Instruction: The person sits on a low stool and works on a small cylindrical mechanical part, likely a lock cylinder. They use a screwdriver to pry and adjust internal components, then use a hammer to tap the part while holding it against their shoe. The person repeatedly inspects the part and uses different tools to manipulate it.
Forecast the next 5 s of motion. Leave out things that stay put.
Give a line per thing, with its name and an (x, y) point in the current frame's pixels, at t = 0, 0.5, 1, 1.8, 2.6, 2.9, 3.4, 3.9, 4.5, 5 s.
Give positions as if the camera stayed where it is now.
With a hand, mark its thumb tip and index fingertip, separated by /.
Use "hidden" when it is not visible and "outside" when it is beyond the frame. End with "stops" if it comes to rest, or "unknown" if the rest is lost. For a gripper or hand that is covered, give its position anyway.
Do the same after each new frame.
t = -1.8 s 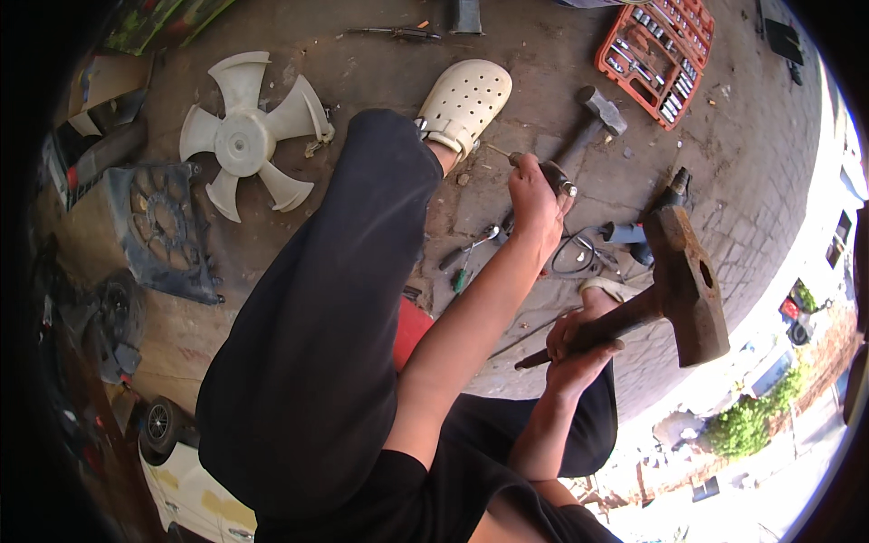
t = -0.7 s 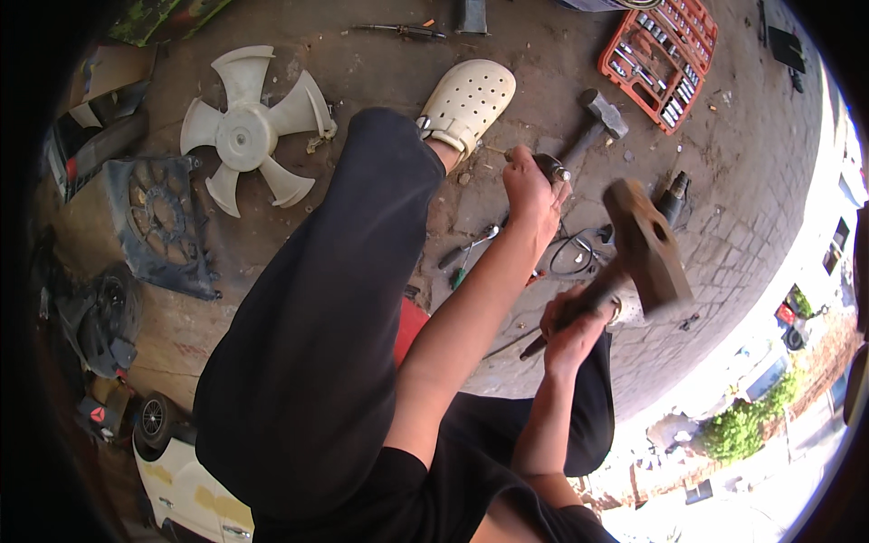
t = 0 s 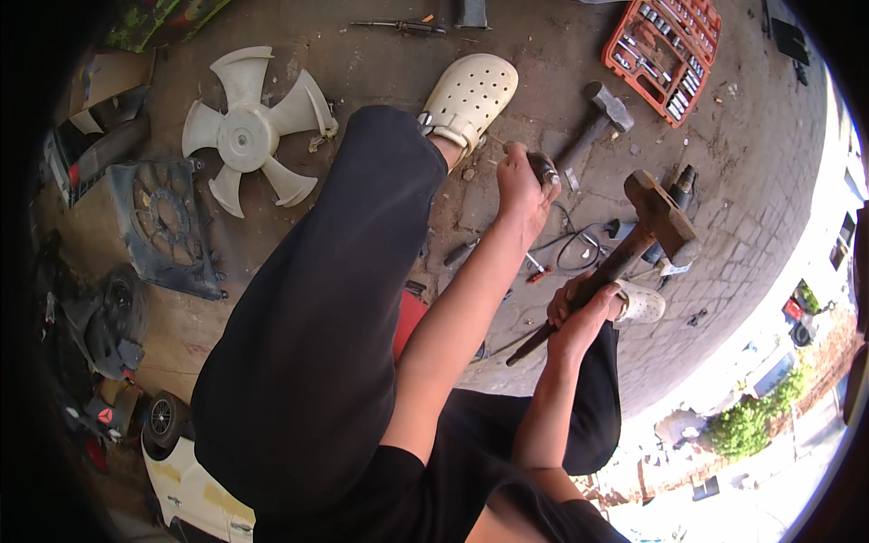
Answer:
rusty short sledge hammer: (638, 242) (591, 223) (593, 227) (617, 226) (619, 227) (677, 315) (693, 305) (659, 279) (652, 269) (648, 266)
large flat screwdriver with brown handle: (530, 157) (535, 178) (522, 169) (525, 164) (521, 158) (520, 154) (515, 177) (527, 165) (520, 158) (519, 159)
left hand: (528, 143)/(545, 166) (546, 182)/(559, 198) (535, 175)/(552, 192) (539, 164)/(559, 185) (534, 156)/(558, 173) (535, 148)/(557, 167) (527, 170)/(543, 191) (542, 163)/(561, 184) (536, 155)/(558, 176) (534, 155)/(556, 175)
right hand: (617, 277)/(577, 285) (576, 262)/(550, 282) (582, 271)/(549, 285) (599, 278)/(567, 286) (606, 279)/(568, 295) (628, 349)/(581, 331) (644, 350)/(592, 331) (626, 333)/(576, 322) (619, 329)/(571, 323) (617, 326)/(570, 319)

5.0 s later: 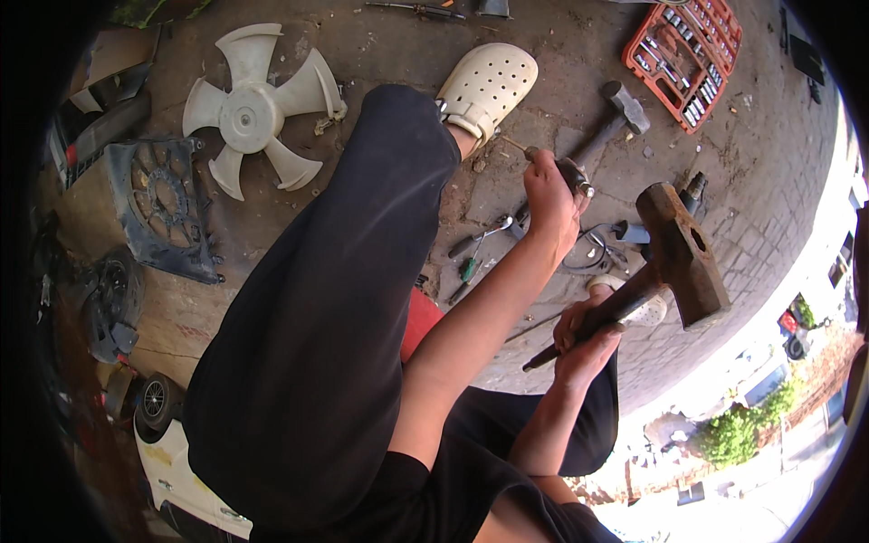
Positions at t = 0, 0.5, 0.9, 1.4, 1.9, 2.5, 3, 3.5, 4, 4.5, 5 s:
rusty short sledge hammer: (659, 273) (656, 272) (661, 277) (613, 248) (605, 233) (562, 209) stops
large flat screwdriver with brown handle: (534, 155) (535, 155) (534, 153) (535, 153) (528, 176) (561, 224) (540, 223) (622, 364) (564, 461) (500, 483) (495, 471)
small silver cylindrical part with cream end cap: (497, 133) (497, 133) (497, 133) (497, 133) (497, 133) (497, 133) (542, 233) (587, 374) (531, 504) (528, 490) (526, 486)
left hand: (549, 151)/(570, 174) (548, 153)/(570, 174) (548, 148)/(571, 171) (538, 142)/(561, 162) (538, 184)/(544, 196) (544, 231)/(540, 232) (475, 119)/(477, 110) (581, 367)/(592, 332) (520, 500)/(536, 466) (513, 485)/(539, 452) (514, 479)/(533, 450)
right hand: (626, 332)/(578, 321) (621, 331)/(582, 307) (627, 340)/(576, 321) (597, 313)/(558, 316) (593, 279)/(564, 294) (542, 248)/(532, 235) (523, 241)/(511, 237) (580, 389)/(575, 371) (510, 492)/(521, 469) (487, 496)/(508, 485) (482, 486)/(502, 475)

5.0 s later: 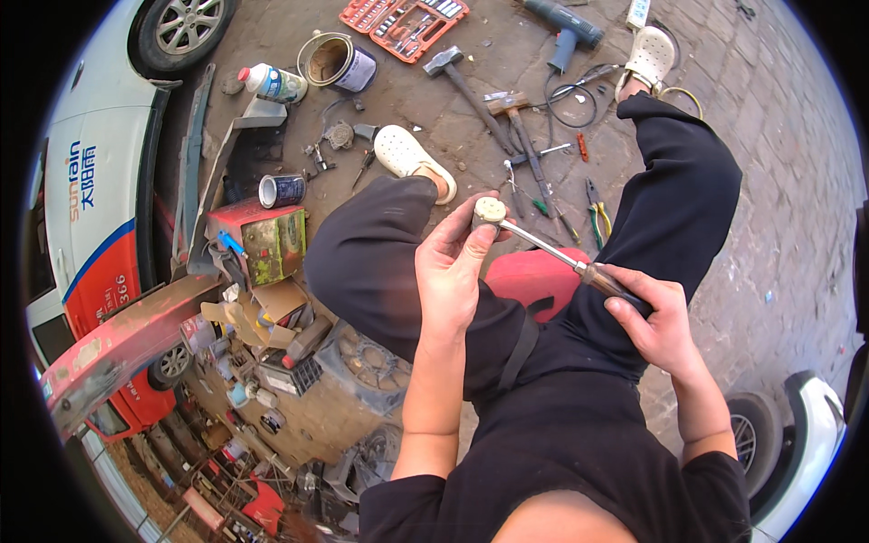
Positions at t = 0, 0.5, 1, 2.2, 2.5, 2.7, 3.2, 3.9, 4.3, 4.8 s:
large flat screwdriver with brown handle: (581, 267) (561, 272) (591, 229) (589, 255) (587, 255) (586, 254) (589, 257) (589, 260) (586, 263) (562, 285)
small silver cylindrical part with cream end cap: (489, 214) (490, 208) (444, 191) (465, 220) (464, 219) (466, 217) (464, 218) (455, 217) (468, 225) (452, 243)
left hand: (489, 225)/(488, 195) (492, 214)/(483, 188) (426, 186)/(464, 185) (450, 225)/(479, 198) (448, 224)/(477, 200) (453, 222)/(475, 200) (473, 234)/(471, 193) (465, 235)/(463, 190) (481, 249)/(472, 204) (494, 259)/(469, 229)
right hand: (608, 303)/(605, 267) (581, 307)/(581, 280) (627, 262)/(622, 240) (622, 294)/(615, 266) (617, 293)/(612, 267) (618, 292)/(613, 265) (623, 297)/(619, 269) (623, 298)/(620, 267) (619, 298)/(617, 265) (585, 322)/(587, 299)

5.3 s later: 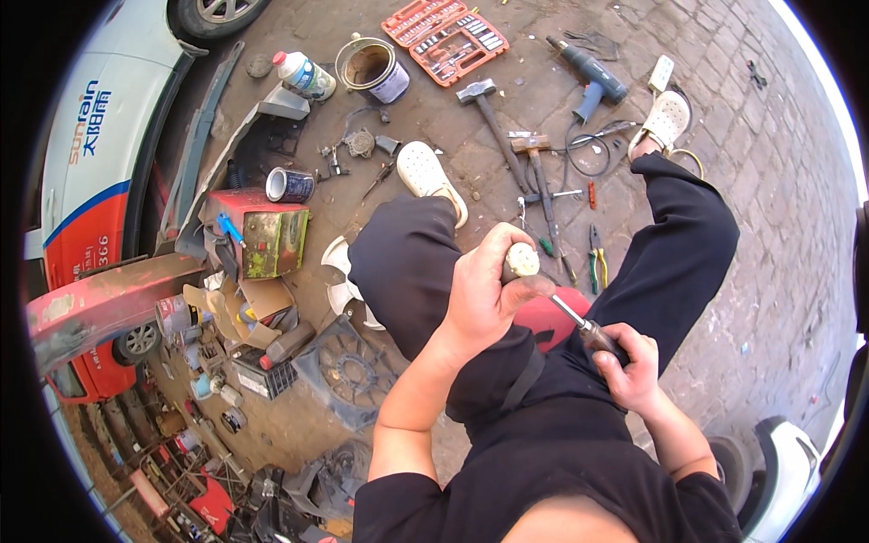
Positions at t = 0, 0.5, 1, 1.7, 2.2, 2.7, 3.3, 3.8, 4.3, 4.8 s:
large flat screwdriver with brown handle: (581, 323) (580, 313) (570, 310) (562, 292) (588, 304) (595, 331) (604, 322) (559, 239) (507, 217) (488, 208)
small silver cylindrical part with cream end cap: (520, 262) (520, 246) (512, 241) (482, 223) (465, 225) (484, 287) (500, 264) (489, 194) (473, 184) (474, 182)
left hand: (558, 290)/(527, 253) (545, 253)/(522, 233) (539, 246)/(517, 233) (478, 227)/(504, 219) (461, 223)/(496, 218) (462, 276)/(536, 273) (510, 267)/(525, 243) (495, 191)/(488, 194) (469, 189)/(464, 183) (469, 186)/(463, 180)
right hand: (590, 354)/(596, 339) (586, 342)/(589, 335) (574, 335)/(576, 334) (565, 324)/(570, 323) (606, 342)/(597, 333) (611, 365)/(605, 340) (629, 353)/(616, 329) (563, 250)/(553, 252) (509, 220)/(504, 230) (488, 209)/(487, 220)

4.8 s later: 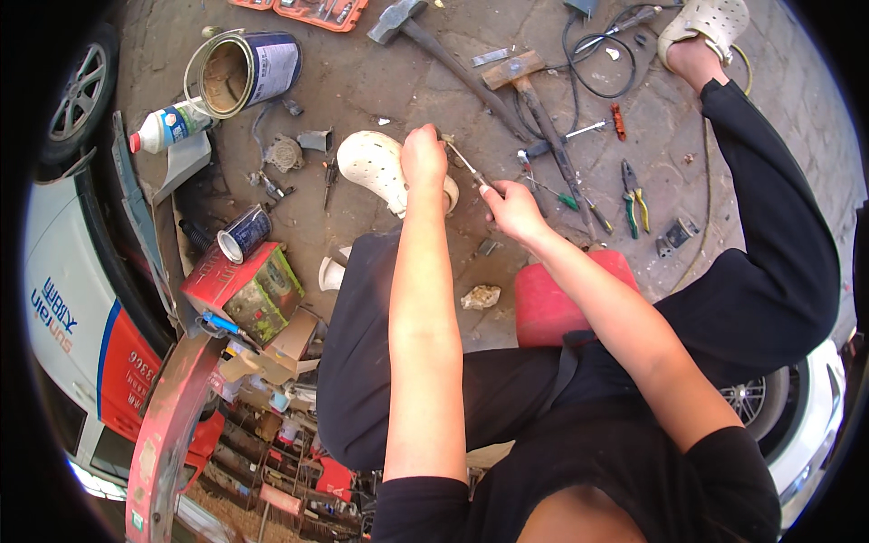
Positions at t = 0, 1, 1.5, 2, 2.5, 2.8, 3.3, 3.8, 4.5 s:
large flat screwdriver with brown handle: (479, 179) (497, 178) (482, 178) (467, 178) (453, 178) (421, 172) (416, 168) (409, 161) (409, 165)
left hand: (442, 143)/(432, 137) (461, 148)/(449, 142) (474, 140)/(463, 143) (453, 169)/(453, 172) (451, 179)/(451, 186) (429, 179)/(433, 194) (414, 179)/(421, 193) (405, 165)/(412, 185) (403, 173)/(411, 189)
right hand: (481, 187)/(483, 192) (496, 188)/(494, 198) (499, 182)/(497, 188) (473, 191)/(467, 203) (449, 194)/(446, 194) (455, 172)/(455, 185) (532, 126)/(552, 114) stops

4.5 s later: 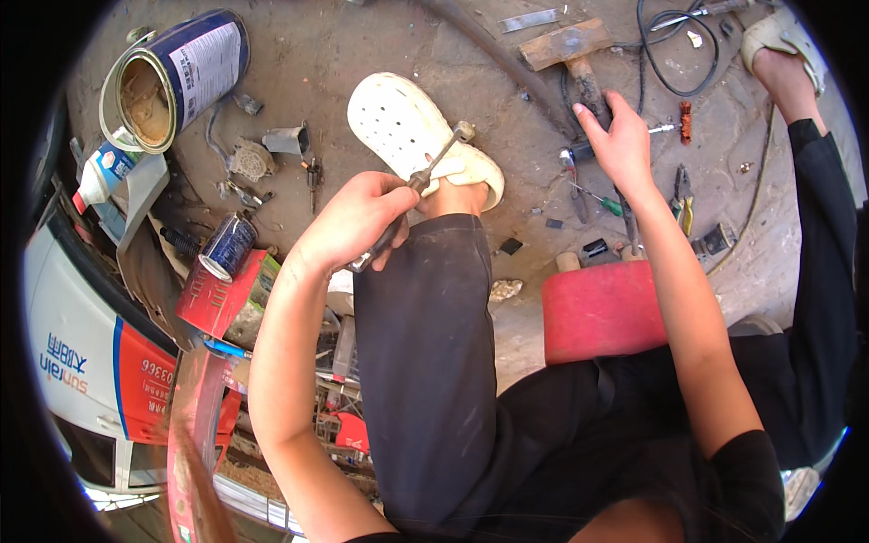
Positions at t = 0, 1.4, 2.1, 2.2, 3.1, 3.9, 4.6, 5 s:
rusty short sledge hammer: (581, 75) (444, 351) (477, 337) (477, 335) (480, 302) (480, 345) (486, 420) (485, 387)
large flat screwdriver with brown handle: (418, 182) (424, 183) (412, 189) (413, 186) (433, 189) (440, 194) (449, 204) (455, 205)
left hand: (411, 198)/(423, 214) (438, 161)/(443, 184) (414, 167)/(445, 181) (416, 168)/(444, 180) (439, 183)/(460, 184) (446, 179)/(463, 185) (458, 179)/(475, 184) (461, 181)/(478, 184)
right hand: (577, 108)/(601, 96) (474, 343)/(504, 302) (490, 356)/(537, 324) (491, 354)/(535, 320) (492, 327)/(536, 297) (502, 366)/(547, 337) (500, 394)/(543, 368) (504, 384)/(540, 359)

